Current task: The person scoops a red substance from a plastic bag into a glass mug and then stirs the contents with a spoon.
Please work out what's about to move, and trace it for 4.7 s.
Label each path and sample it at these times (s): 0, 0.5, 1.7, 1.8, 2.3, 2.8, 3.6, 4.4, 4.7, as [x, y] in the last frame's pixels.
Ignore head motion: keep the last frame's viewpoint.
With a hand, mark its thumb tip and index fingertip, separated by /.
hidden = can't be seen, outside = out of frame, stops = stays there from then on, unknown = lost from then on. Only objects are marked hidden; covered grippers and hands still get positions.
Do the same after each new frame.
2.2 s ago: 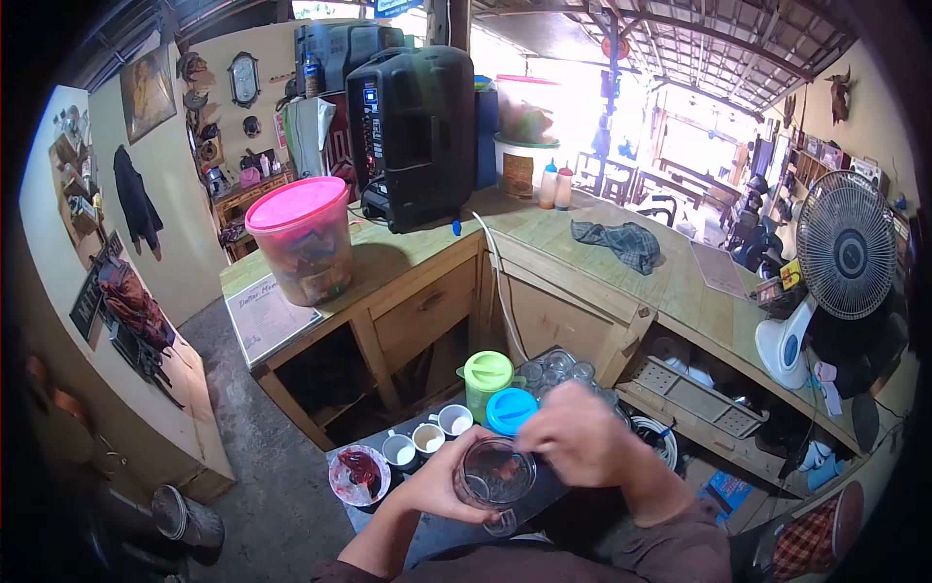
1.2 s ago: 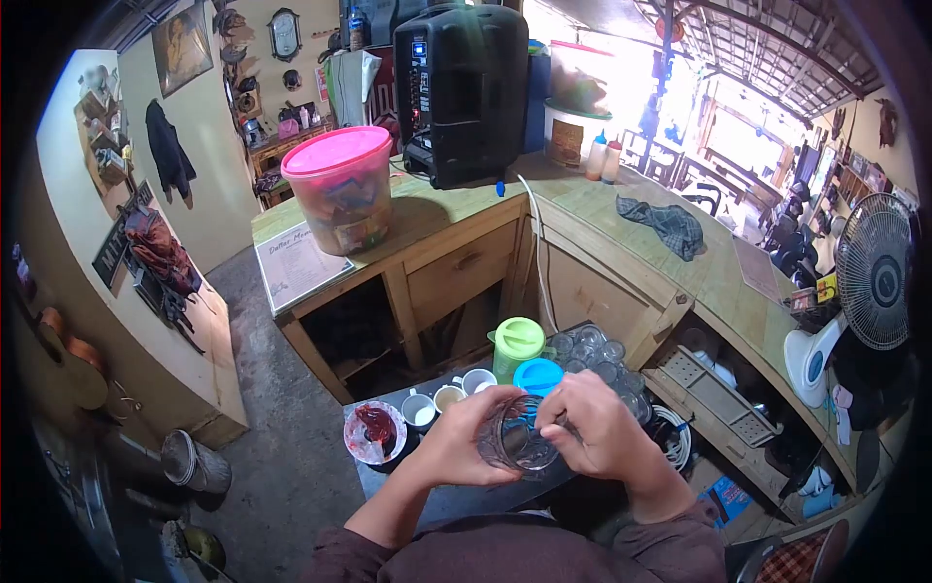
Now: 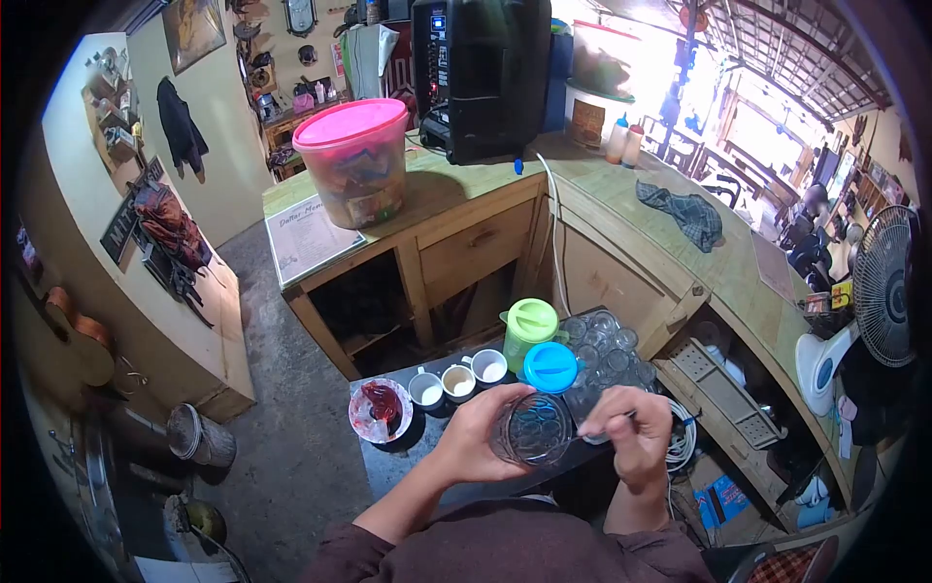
clear glass mug: [533, 430] [530, 426] [523, 445] [528, 442] [534, 441] [534, 443] [517, 457] [519, 464] [522, 464]
metal spoon: [585, 433] [569, 433] [546, 456] [539, 463] [563, 472] [557, 446] [577, 444] [572, 437] [567, 437]
left hand: [534, 465]/[526, 389] [535, 464]/[524, 386] [539, 452]/[510, 405] [541, 453]/[516, 407] [536, 457]/[526, 405] [536, 464]/[533, 409] [508, 503]/[537, 429] [496, 508]/[546, 436] [503, 509]/[545, 436]
right hand: [593, 423]/[593, 425] [581, 426]/[579, 427] [569, 456]/[558, 453] [551, 465]/[545, 461] [567, 493]/[559, 476] [567, 450]/[571, 445] [578, 452]/[567, 442] [585, 444]/[570, 436] [582, 455]/[572, 443]

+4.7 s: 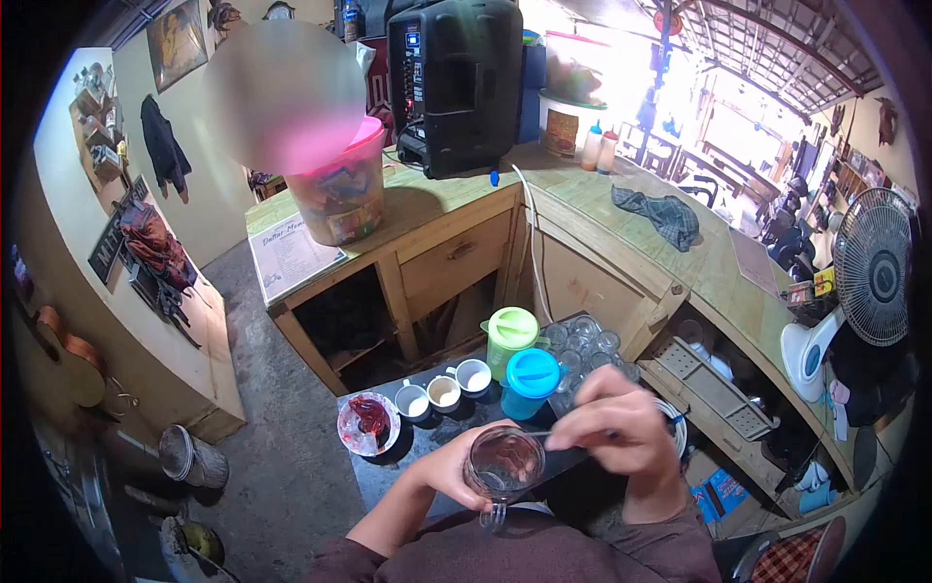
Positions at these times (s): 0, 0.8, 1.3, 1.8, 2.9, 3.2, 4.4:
clear glass mug: [505, 465] [510, 447] [498, 443] [480, 439] [506, 424] [499, 425] [496, 455]
metal spoon: [545, 434] [579, 434] [548, 468] [504, 473] [520, 441] [527, 437] [539, 422]
left hand: [490, 510]/[527, 437] [512, 470]/[508, 410] [502, 444]/[485, 408] [497, 431]/[461, 423] [502, 435]/[494, 394] [508, 443]/[485, 393] [493, 503]/[513, 427]
right hand: [561, 451]/[550, 439] [595, 431]/[603, 425] [570, 483]/[570, 472] [539, 490]/[516, 475] [543, 435]/[531, 450] [544, 435]/[545, 434] [547, 431]/[535, 418]

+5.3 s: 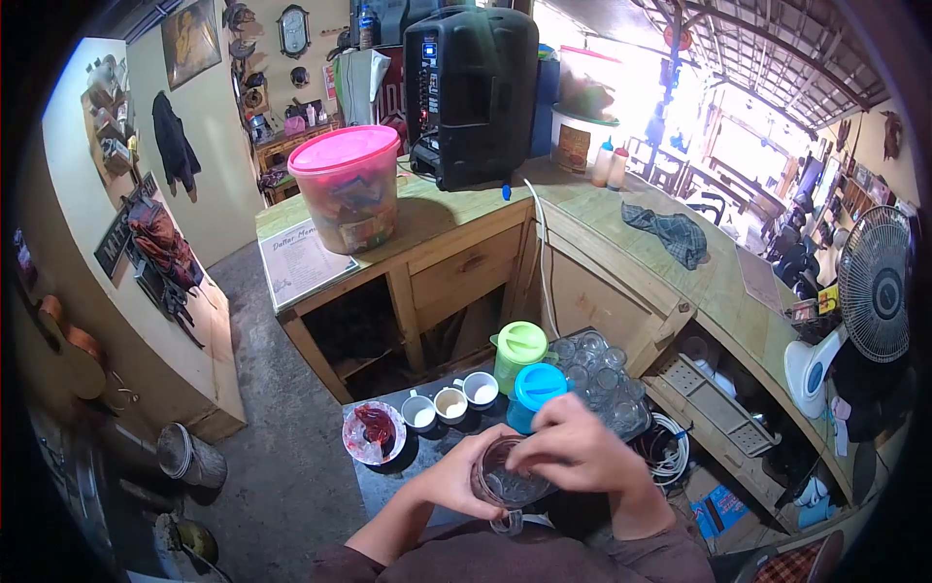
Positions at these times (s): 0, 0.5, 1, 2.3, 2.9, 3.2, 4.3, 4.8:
clear glass mug: [508, 475] [512, 461] [508, 449] [494, 426] [504, 437] [503, 441] [501, 453] [508, 469]
metal spoon: [518, 469] [568, 439] [555, 446] [522, 445] [528, 467] [530, 462] [526, 461] [545, 456]
left hand: [504, 515]/[527, 444] [511, 493]/[513, 431] [510, 471]/[502, 417] [496, 427]/[479, 399] [507, 447]/[491, 406] [511, 458]/[489, 411] [518, 487]/[497, 417] [513, 513]/[518, 436]
right hand: [530, 465]/[519, 460] [576, 437]/[581, 427] [566, 447]/[565, 437] [556, 443]/[525, 443] [538, 475]/[529, 465] [527, 473]/[531, 460] [531, 468]/[530, 461] [557, 464]/[549, 452]

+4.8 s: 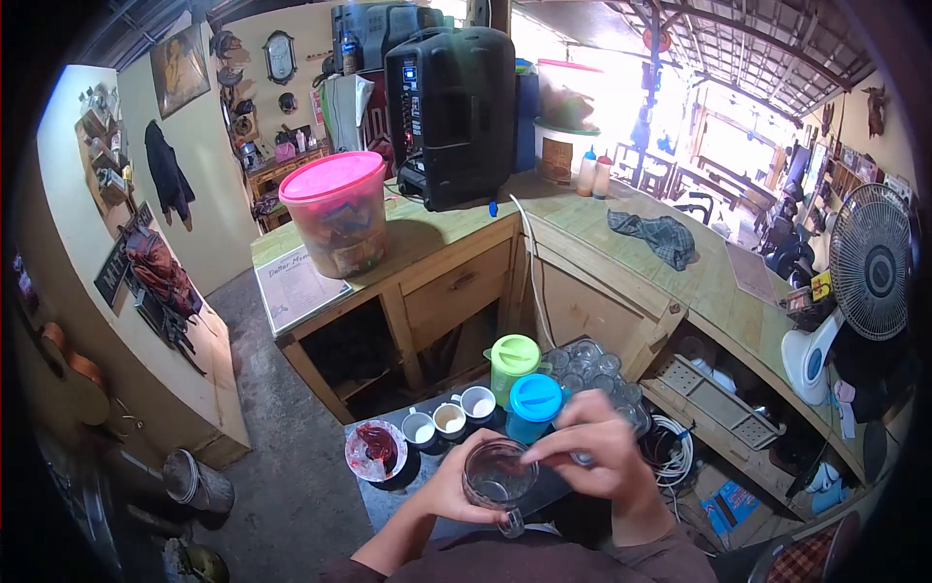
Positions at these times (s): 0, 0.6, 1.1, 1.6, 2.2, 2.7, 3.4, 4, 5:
clear glass mug: [499, 475] [513, 497] [505, 479] [506, 471] [504, 462] [488, 450] [475, 436] [475, 422] [487, 467]
metal spoon: [530, 459] [521, 480] [554, 447] [548, 454] [550, 459] [501, 481] [497, 464] [520, 441] [519, 457]
left hand: [507, 518]/[508, 443] [509, 538]/[528, 466] [510, 519]/[514, 449] [513, 509]/[508, 442] [509, 482]/[496, 429] [518, 456]/[470, 436] [499, 433]/[447, 419] [483, 431]/[462, 398] [493, 507]/[499, 434]
right hand: [543, 467]/[533, 455] [529, 474]/[518, 463] [573, 437]/[573, 427] [558, 462]/[552, 453] [578, 466]/[574, 458] [510, 514]/[504, 495] [531, 483]/[508, 458] [566, 428]/[533, 435] [537, 460]/[526, 454]

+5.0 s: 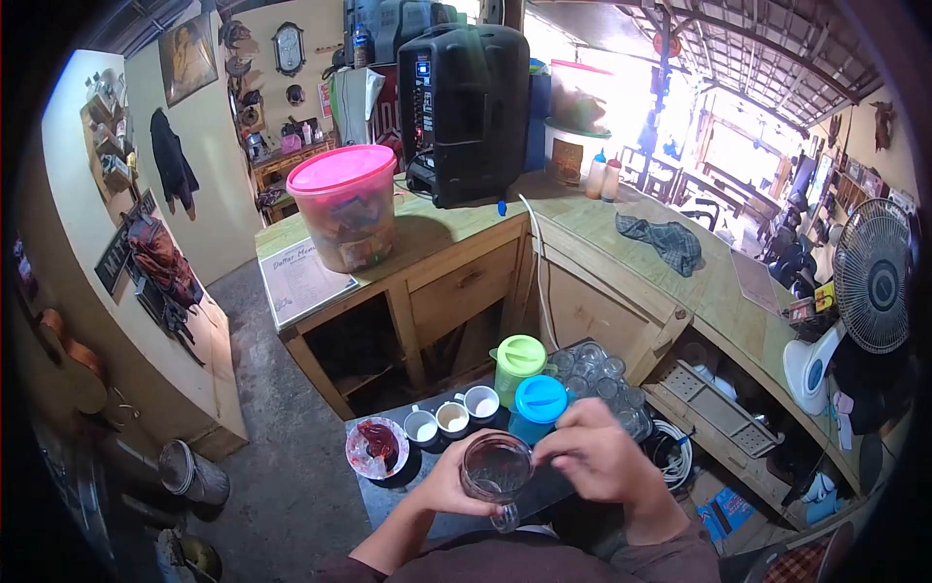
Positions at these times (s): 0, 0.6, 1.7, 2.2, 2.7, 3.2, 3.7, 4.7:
clear glass mug: [497, 469] [495, 486] [523, 486] [521, 471] [514, 465] [507, 460] [512, 461] [525, 479]
metal spoon: [533, 461] [539, 449] [538, 462] [550, 475] [556, 500] [539, 498] [528, 497] [576, 475]
left hand: [502, 509]/[509, 436] [478, 532]/[521, 462] [516, 521]/[536, 454] [526, 497]/[526, 436] [531, 471]/[519, 440] [524, 462]/[504, 443] [523, 459]/[514, 434] [531, 507]/[526, 440]
right hand: [550, 463]/[540, 457] [559, 462]/[540, 451] [553, 463]/[547, 455] [553, 487]/[560, 472] [577, 515]/[570, 497] [552, 522]/[543, 496] [534, 530]/[535, 507] [562, 497]/[574, 476]

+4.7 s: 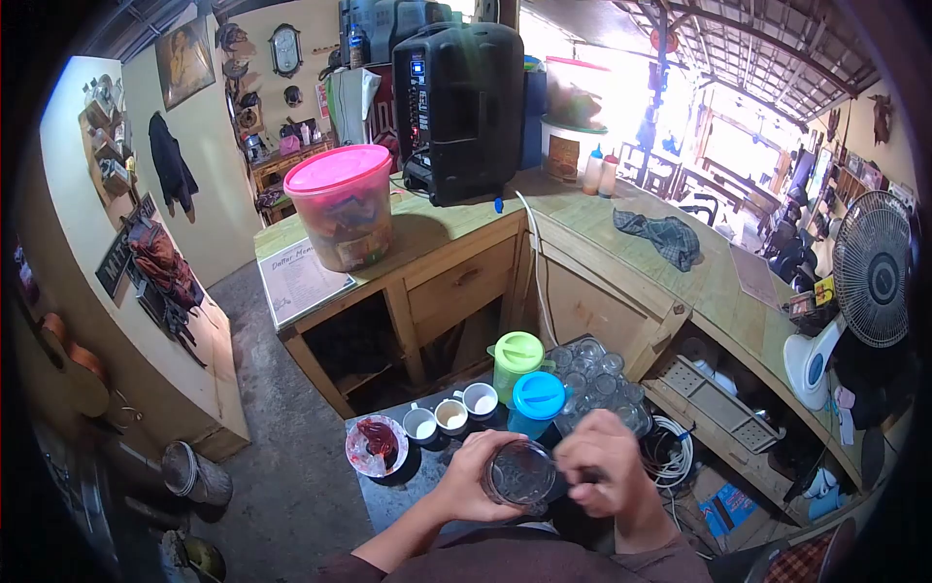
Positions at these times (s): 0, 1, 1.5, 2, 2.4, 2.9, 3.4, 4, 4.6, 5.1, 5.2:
clear glass mug: [520, 475] [518, 479] [540, 467] [583, 425] [605, 405] [622, 403] [627, 403] [632, 407] [636, 417] stops
metal spoon: [568, 471] [544, 461] [558, 450] [630, 412] [621, 416] [661, 407] [677, 407] [688, 390] [662, 397] [675, 379] [660, 403]
left hand: [526, 503]/[520, 436] [523, 519]/[536, 449] [548, 500]/[550, 434] [584, 446]/[584, 393] [598, 421]/[598, 376] [621, 416]/[617, 372] [626, 421]/[623, 372] [632, 433]/[628, 378] [633, 455]/[651, 396] stops
right hand: [554, 492]/[566, 472] [560, 465]/[549, 456] [568, 452]/[565, 446] [632, 418]/[634, 412] [633, 408]/[613, 411] [686, 401]/[655, 408] [702, 408]/[675, 409] [694, 399]/[685, 398] [668, 398]/[660, 394] [686, 378]/[679, 371] [671, 397]/[666, 389]

